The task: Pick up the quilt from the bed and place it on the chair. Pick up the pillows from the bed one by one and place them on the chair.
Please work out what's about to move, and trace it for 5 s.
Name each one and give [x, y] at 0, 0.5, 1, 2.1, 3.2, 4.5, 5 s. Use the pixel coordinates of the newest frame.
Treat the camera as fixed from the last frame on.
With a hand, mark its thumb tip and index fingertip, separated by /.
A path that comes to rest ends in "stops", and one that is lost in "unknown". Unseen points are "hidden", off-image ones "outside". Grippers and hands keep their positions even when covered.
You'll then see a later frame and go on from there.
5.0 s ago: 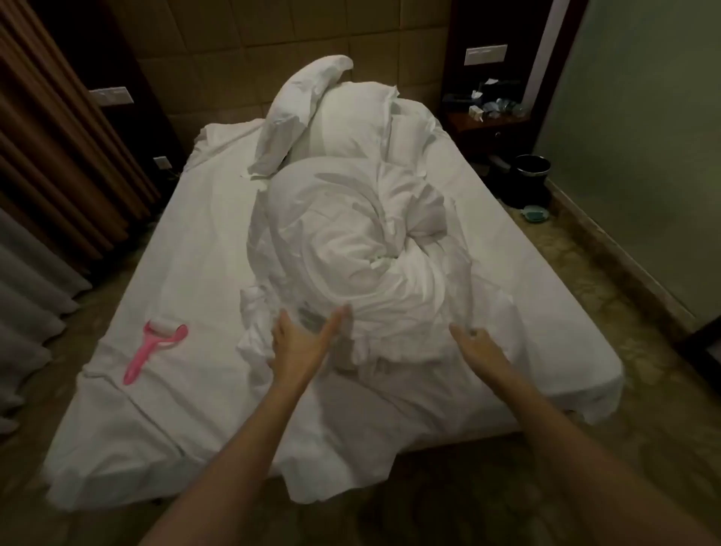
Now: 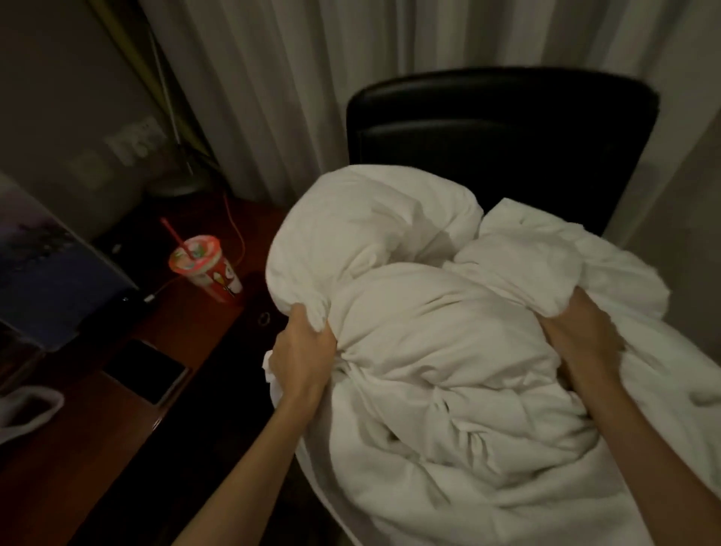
white quilt: [451, 355] [450, 345] [448, 354] [459, 383] hidden hidden hidden
left hand: [318, 316]/[307, 321] [387, 355]/[389, 363] [376, 366]/[371, 359] [488, 477]/[473, 432] unknown
right hand: [516, 295]/[548, 294] [520, 344]/[533, 349] [505, 346]/[549, 336] [585, 509]/[616, 478] unknown

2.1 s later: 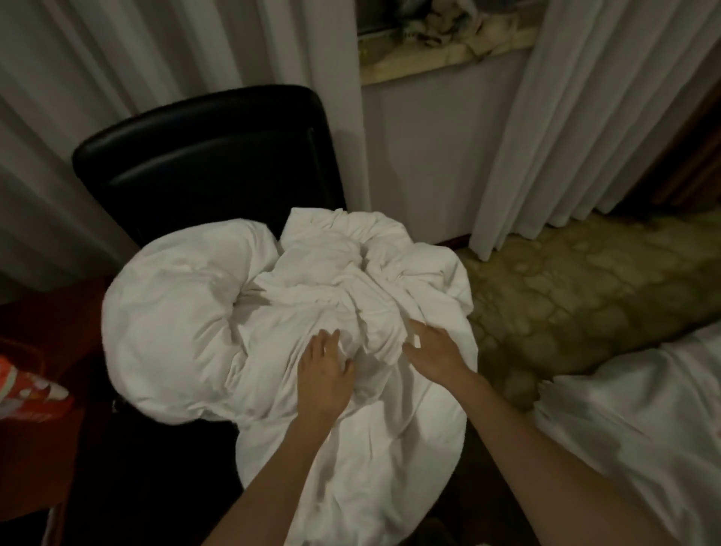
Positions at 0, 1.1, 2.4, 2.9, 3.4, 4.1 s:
left hand: [352, 363]/[336, 350] outside unknown

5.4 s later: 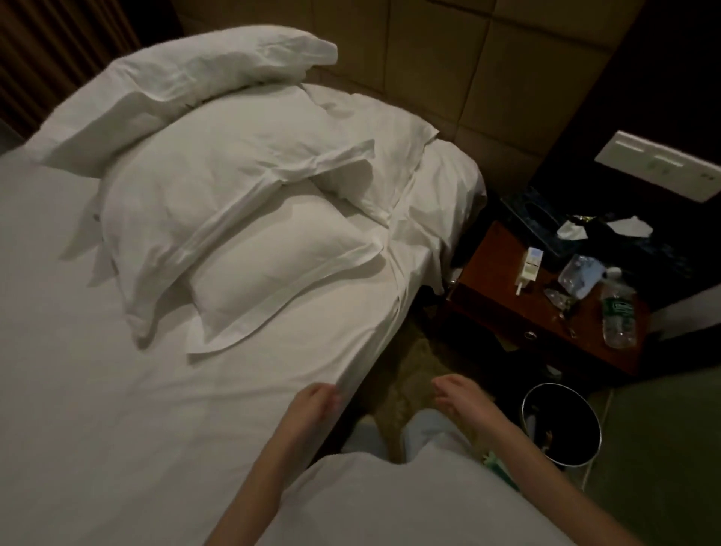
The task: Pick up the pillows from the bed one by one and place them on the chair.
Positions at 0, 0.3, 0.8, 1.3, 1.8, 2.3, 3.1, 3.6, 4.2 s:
white pillow: [175, 88] [175, 88] [175, 88] [175, 88] [207, 81] [288, 104] [250, 170] [248, 114] [141, 384]
left hand: [337, 390]/[344, 398] [329, 265]/[338, 269] [232, 93]/[238, 98] [195, 56]/[196, 83] [163, 50]/[189, 87] [192, 99]/[211, 120] [236, 150]/[237, 163] [166, 67]/[160, 80] outside
right hand: [436, 382]/[430, 386] [410, 305]/[406, 313] [280, 87]/[276, 95] [246, 63]/[215, 26] [230, 42]/[226, 45] [287, 92]/[283, 112] [240, 65]/[260, 82] outside outside

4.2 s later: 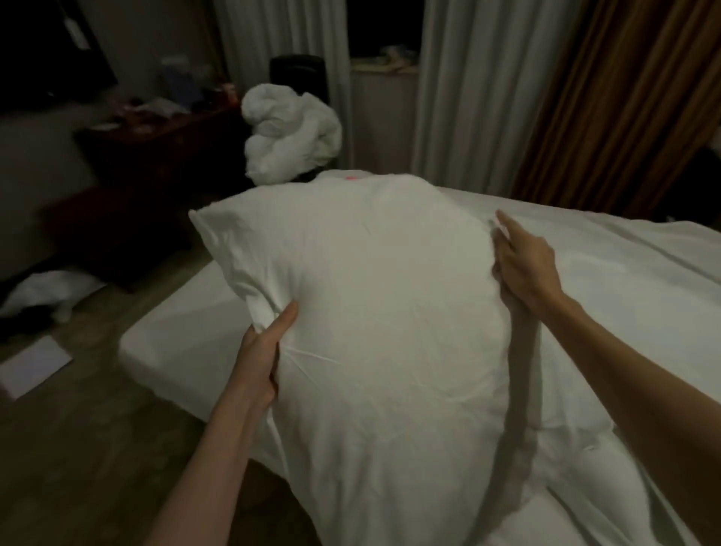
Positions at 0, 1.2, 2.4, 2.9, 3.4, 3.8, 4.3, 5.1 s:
white pillow: [394, 349] [108, 273] [116, 157] [155, 133] [213, 110] [246, 95] [279, 86] [295, 99]
left hand: [299, 305]/[299, 297] outside [50, 125]/[61, 131] [106, 101]/[116, 108] [174, 80]/[179, 85] [211, 72]/[214, 77] [252, 72]/[253, 73] [286, 95]/[287, 104]
right hand: [496, 228]/[495, 209] [121, 169]/[134, 183] [126, 84]/[138, 89] [169, 70]/[180, 76] [228, 55]/[236, 59] [255, 43]/[260, 48] [287, 39]/[291, 42] [299, 78]/[302, 76]

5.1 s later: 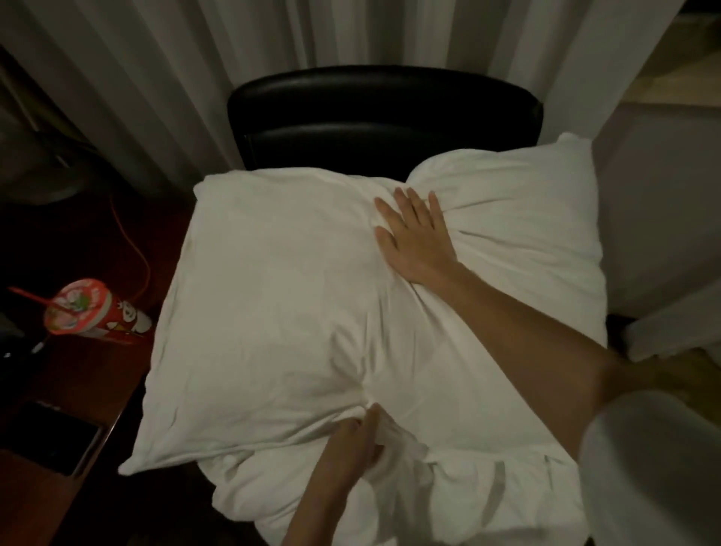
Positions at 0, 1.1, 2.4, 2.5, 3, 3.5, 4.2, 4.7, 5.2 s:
white pillow: [372, 310] [361, 323] hidden hidden hidden hidden hidden hidden hidden
left hand: [375, 402]/[383, 430] [396, 288]/[382, 252] outside outside unknown
right hand: [379, 230]/[381, 199] [466, 304]/[476, 276] outside outside unknown

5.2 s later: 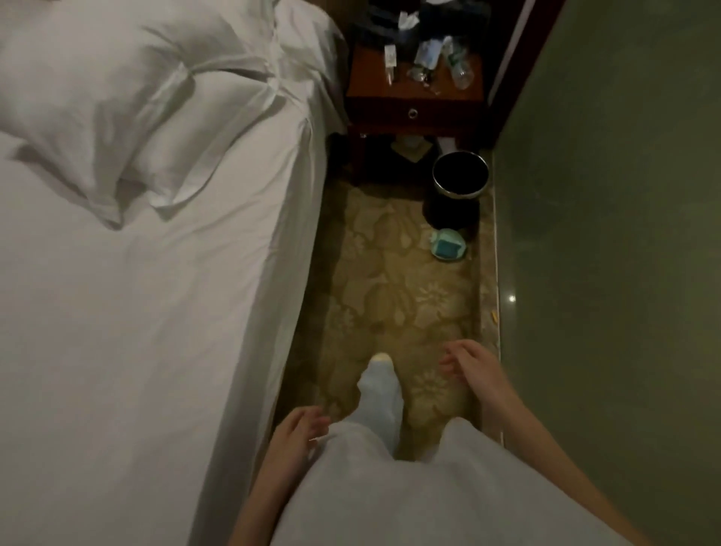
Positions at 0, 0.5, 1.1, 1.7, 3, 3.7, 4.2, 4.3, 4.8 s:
white pillow: [101, 90] [101, 90] [101, 90] [101, 90] [146, 81] [177, 105] [216, 250] [224, 274] [137, 505]
left hand: [312, 414]/[326, 417] [318, 150]/[330, 152] [262, 111]/[272, 110] outside [107, 33]/[129, 70] [122, 48]/[147, 127] [197, 254]/[225, 309] [204, 306]/[237, 351] outside
right hand: [452, 348]/[440, 352] [446, 208]/[439, 215] [291, 23]/[287, 33] outside outside/[73, 1] outside [7, 149]/[36, 155] [1, 201]/[33, 205] outside

